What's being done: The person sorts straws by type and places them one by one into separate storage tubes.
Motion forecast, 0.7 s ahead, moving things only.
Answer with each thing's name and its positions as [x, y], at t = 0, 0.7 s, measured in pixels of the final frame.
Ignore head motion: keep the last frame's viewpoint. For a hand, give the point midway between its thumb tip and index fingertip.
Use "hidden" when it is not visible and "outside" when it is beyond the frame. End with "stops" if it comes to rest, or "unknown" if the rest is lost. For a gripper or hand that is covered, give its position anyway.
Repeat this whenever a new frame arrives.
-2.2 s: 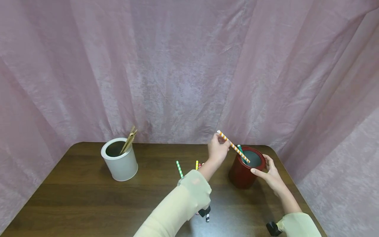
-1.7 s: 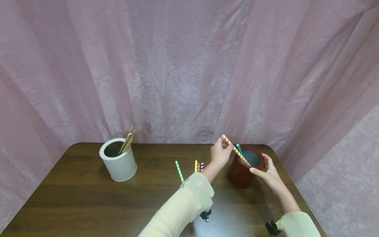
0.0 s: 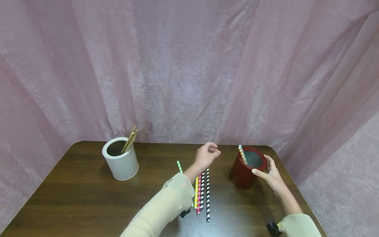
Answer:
left hand: [217, 150] [197, 157]

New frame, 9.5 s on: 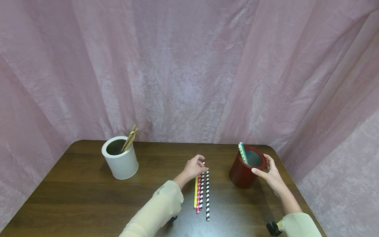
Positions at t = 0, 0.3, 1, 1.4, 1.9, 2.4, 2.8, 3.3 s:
yellow straw: [196, 185] [196, 185] [196, 183] [194, 184] [192, 184] [193, 178] [193, 171] [196, 161]
left hand: [204, 164] [199, 167] [196, 172] [195, 174] [193, 174] [194, 168] [193, 161] [193, 153]

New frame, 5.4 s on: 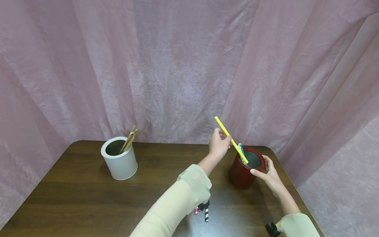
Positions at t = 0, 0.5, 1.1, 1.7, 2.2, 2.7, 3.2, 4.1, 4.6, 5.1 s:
yellow straw: [232, 140] [234, 147] [239, 153] [243, 158] stops
red straw with white spots: [197, 211] [197, 211] [197, 211] [197, 211] [197, 211] [197, 211] [197, 211] [198, 188] [195, 188] [194, 187]
left hand: [227, 134] [229, 142] [235, 150] [237, 154] [230, 154] [215, 158] [203, 163] [199, 172] [197, 174] [196, 172]

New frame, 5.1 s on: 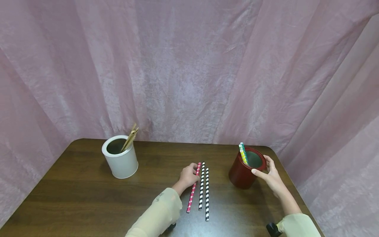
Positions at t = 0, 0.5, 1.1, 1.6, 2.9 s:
red straw with white spots: [194, 187] [195, 181] [200, 170] [207, 157] [230, 141]
left hand: [196, 172] [197, 165] [201, 154] [206, 141] [222, 129]

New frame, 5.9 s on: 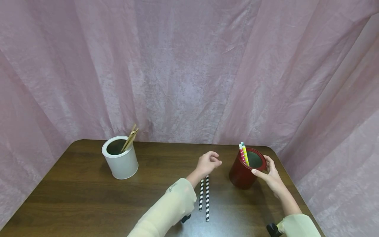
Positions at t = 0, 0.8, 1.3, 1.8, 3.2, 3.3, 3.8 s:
black and white striped straw: [202, 187] [202, 187] [202, 187] [201, 188] [200, 177] [200, 175] [204, 162]
left hand: [218, 159] [205, 171] [201, 174] [201, 176] [200, 165] [200, 163] [203, 150]

